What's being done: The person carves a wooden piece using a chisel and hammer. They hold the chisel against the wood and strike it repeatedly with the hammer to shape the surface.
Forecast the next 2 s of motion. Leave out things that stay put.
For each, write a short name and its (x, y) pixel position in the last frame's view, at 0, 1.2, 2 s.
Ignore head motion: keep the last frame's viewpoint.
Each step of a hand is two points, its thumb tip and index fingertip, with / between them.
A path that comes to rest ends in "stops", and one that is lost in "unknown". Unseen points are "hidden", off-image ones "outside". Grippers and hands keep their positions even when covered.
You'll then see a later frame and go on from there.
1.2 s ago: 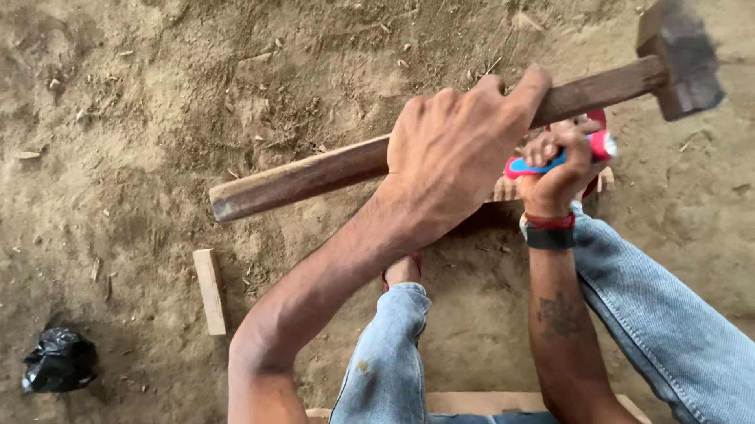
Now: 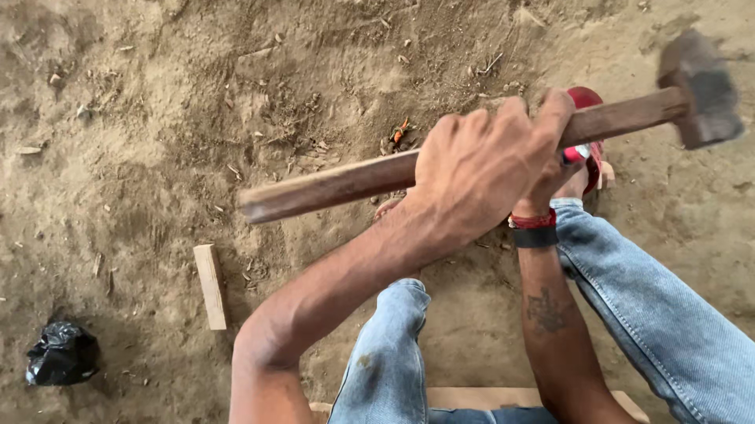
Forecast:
wooden-handled hammer: (576, 127) (490, 115) (469, 162)
chisel with red and blue handle: (569, 155) (543, 160) (522, 201)
left hand: (521, 146)/(523, 121) (437, 143)/(460, 96) (434, 184)/(460, 133)
right hand: (546, 136)/(558, 112) (613, 132)/(591, 152) (569, 184)/(556, 194)

